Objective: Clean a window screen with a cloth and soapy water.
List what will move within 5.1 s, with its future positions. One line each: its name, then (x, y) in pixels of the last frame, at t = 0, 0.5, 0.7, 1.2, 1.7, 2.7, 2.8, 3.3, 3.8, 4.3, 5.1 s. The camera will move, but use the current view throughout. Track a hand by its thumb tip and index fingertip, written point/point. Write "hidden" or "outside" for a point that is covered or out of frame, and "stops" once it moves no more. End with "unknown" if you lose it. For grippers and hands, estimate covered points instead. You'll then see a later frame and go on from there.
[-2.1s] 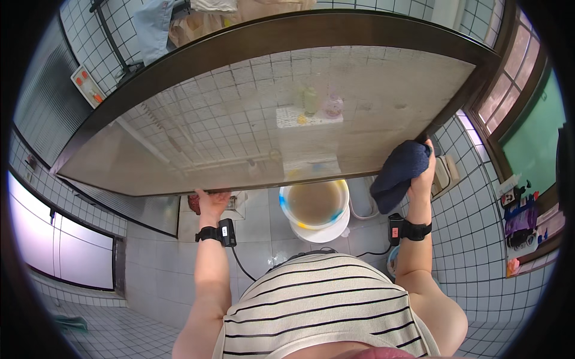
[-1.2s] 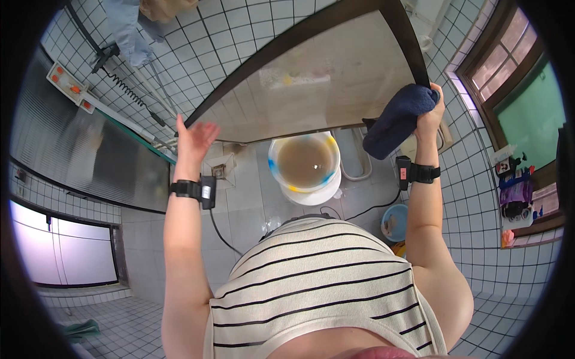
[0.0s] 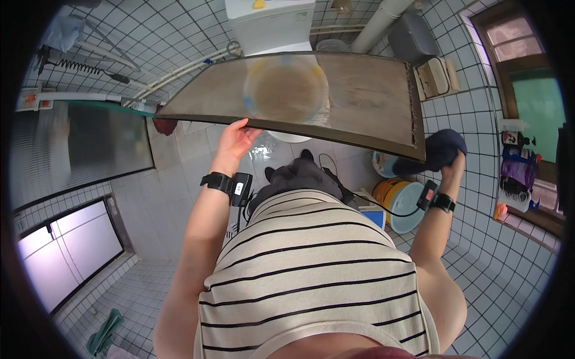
bronze-framed window screen: (296, 94) (280, 100) (271, 98) (265, 100) (264, 105) (264, 106) (261, 107) (258, 121) (260, 121) (257, 119) (256, 128)
dark blue cloth: (435, 151) (461, 122) (440, 88) (259, 115) (353, 121) (303, 110) (269, 124) (338, 100) (236, 126) (301, 79) (352, 106)
left hand: (245, 120)/(250, 116) (268, 129)/(273, 124) (273, 129)/(270, 116) (277, 144)/(274, 134) (273, 151)/(268, 138) (274, 164)/(271, 151) (270, 165)/(267, 153) (263, 175)/(260, 165) (266, 180)/(265, 169) (273, 178)/(273, 167) (264, 184)/(264, 173)
right hand: (457, 145)/(451, 140) (499, 116)/(495, 107) (469, 65)/(462, 58) (266, 129)/(261, 105) (355, 128)/(357, 112) (303, 125)/(304, 109) (274, 142)/(268, 125) (338, 105)/(341, 94) (251, 128)/(238, 130) (302, 91)/(304, 77) (359, 121)/(352, 106)

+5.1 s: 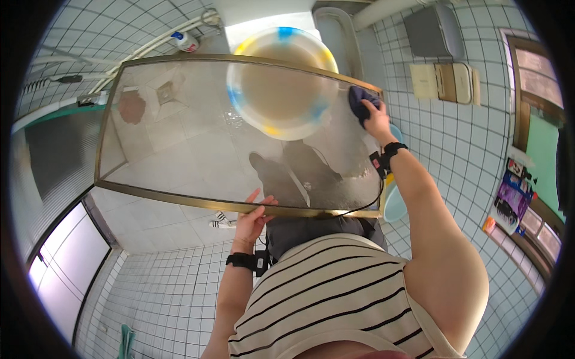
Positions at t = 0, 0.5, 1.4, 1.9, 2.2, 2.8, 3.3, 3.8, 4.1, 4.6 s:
bronze-framed window screen: (244, 133) (241, 137) (244, 132) (241, 137) (243, 129) (247, 122) (240, 121) (241, 122) (243, 122) (225, 128)
dark blue cloth: (362, 103) (322, 122) (347, 89) (343, 200) (348, 108) (253, 165) (358, 139) (237, 161) (320, 156) (243, 167)
left hand: (262, 208)/(259, 190) (248, 210)/(247, 195) (239, 201)/(239, 189) (235, 206)/(238, 197) (233, 196)/(238, 188) (236, 180)/(243, 174) (236, 178)/(242, 169) (252, 180)/(256, 169) (257, 184)/(252, 165) (260, 184)/(260, 170)
right hand: (368, 122)/(362, 103) (342, 133)/(324, 127) (362, 100)/(349, 86) (365, 209)/(345, 204) (355, 110)/(350, 92) (270, 178)/(255, 158) (362, 147)/(365, 125) (255, 161)/(233, 153) (340, 157)/(318, 148) (269, 167)/(246, 165)

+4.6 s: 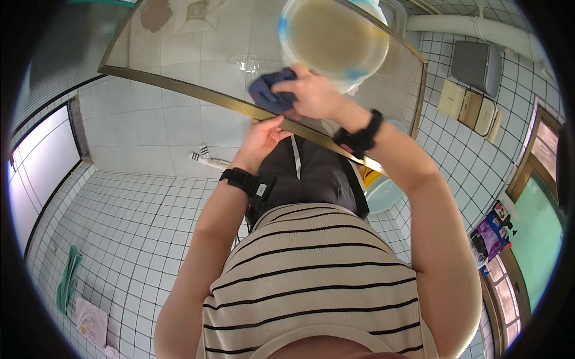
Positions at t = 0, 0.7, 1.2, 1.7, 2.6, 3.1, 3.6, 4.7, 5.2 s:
bronze-framed window screen: (270, 47) (289, 44) (304, 48) (290, 42) (290, 49) (272, 43) (269, 53) (261, 44) (271, 36)
dark blue cloth: (272, 91) (389, 118) (373, 92) (316, 97) (306, 82) (302, 52) (353, 48) (383, 75) (375, 146)
left hand: (281, 116)/(286, 103) (274, 109)/(277, 95) (282, 105)/(281, 85) (292, 114)/(282, 88) (278, 123)/(264, 95) (277, 127)/(265, 100) (260, 126)/(248, 99) (211, 99)/(221, 101) (216, 86)/(224, 88)
right hand: (299, 102)/(276, 90) (410, 116)/(387, 100) (404, 98)/(387, 84) (299, 95)/(315, 55) (304, 81)/(295, 59) (291, 58)/(299, 32) (350, 44)/(360, 25) (376, 74)/(377, 54) (394, 148)/(372, 123)

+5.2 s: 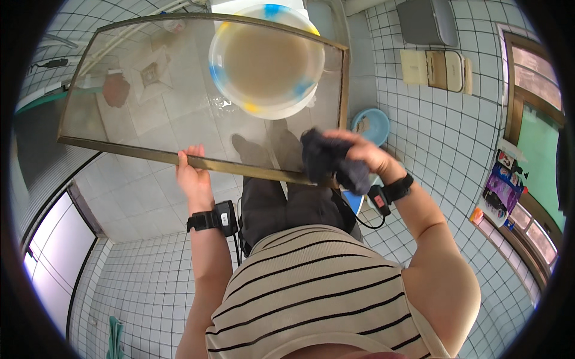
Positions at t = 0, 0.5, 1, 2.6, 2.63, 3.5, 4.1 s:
bronze-framed window screen: (207, 90) (229, 95) (230, 113) (27, 200) hidden hidden hidden
dark blue cloth: (332, 160) (358, 127) (406, 109) hidden hidden hidden hidden
left hand: (178, 153)/(185, 153) (178, 151)/(181, 155) (156, 168)/(160, 170) (159, 233)/(162, 247) (155, 230)/(158, 244) (120, 234)/(126, 244) (141, 253)/(149, 274)
right hand: (350, 155)/(324, 136) (377, 117)/(354, 100) (422, 118)/(392, 91) unknown

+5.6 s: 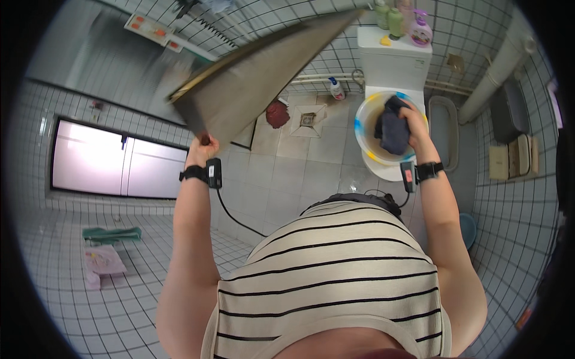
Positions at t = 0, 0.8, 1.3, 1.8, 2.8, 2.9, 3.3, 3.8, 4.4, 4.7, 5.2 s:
bronze-framed window screen: (252, 79) (198, 142) (166, 115) (176, 84) (202, 83) (201, 81) (199, 87) (165, 116) (145, 128) (157, 120) (173, 119)
dark blue cloth: (394, 126) (366, 126) (228, 133) (200, 122) (283, 103) (302, 99) (352, 78) (313, 13) (131, 52) (102, 67) (85, 78)
left hand: (202, 130)/(204, 130) (170, 161)/(170, 164) (212, 160)/(211, 163) (236, 133)/(229, 132) (130, 107)/(144, 98) (127, 108)/(140, 101) (110, 129)/(122, 136) (101, 174)/(113, 177) (117, 184)/(128, 161) (137, 165)/(145, 149) (156, 168)/(156, 165)
right hand: (399, 114)/(394, 100) (371, 116)/(361, 98) (188, 138)/(190, 92) (156, 119)/(162, 98) (286, 93)/(293, 83) (303, 88)/(308, 77) (324, 50)/(334, 43) outside (128, 49)/(105, 52) (86, 81)/(63, 76) (74, 97)/(45, 79)

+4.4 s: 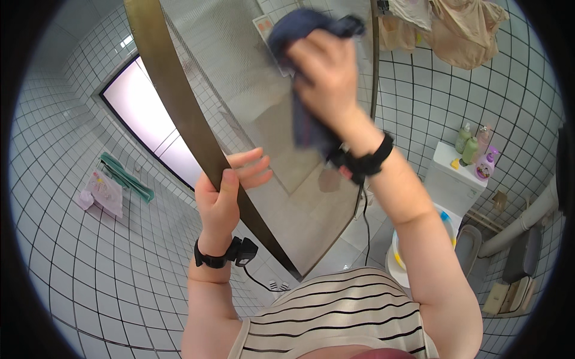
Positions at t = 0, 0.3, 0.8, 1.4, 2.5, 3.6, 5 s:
bronze-framed window screen: (287, 144) (291, 141) (299, 149) (309, 160) (260, 120) (276, 123) (293, 160)
dark blue cloth: (310, 72) (287, 63) (284, 62) (263, 65) (369, 151) (362, 39) (405, 209)
left hand: (228, 167)/(247, 155) (249, 163)/(261, 154) (257, 176)/(258, 173) (268, 184)/(266, 183) (192, 195)/(198, 182) (219, 210)/(227, 192) (217, 167)/(225, 167)
right hand: (306, 65)/(293, 51) (260, 58)/(246, 30) (251, 62)/(246, 15) (243, 68)/(208, 28) (377, 115)/(370, 110) (343, 3)/outside (424, 181)/(416, 172)

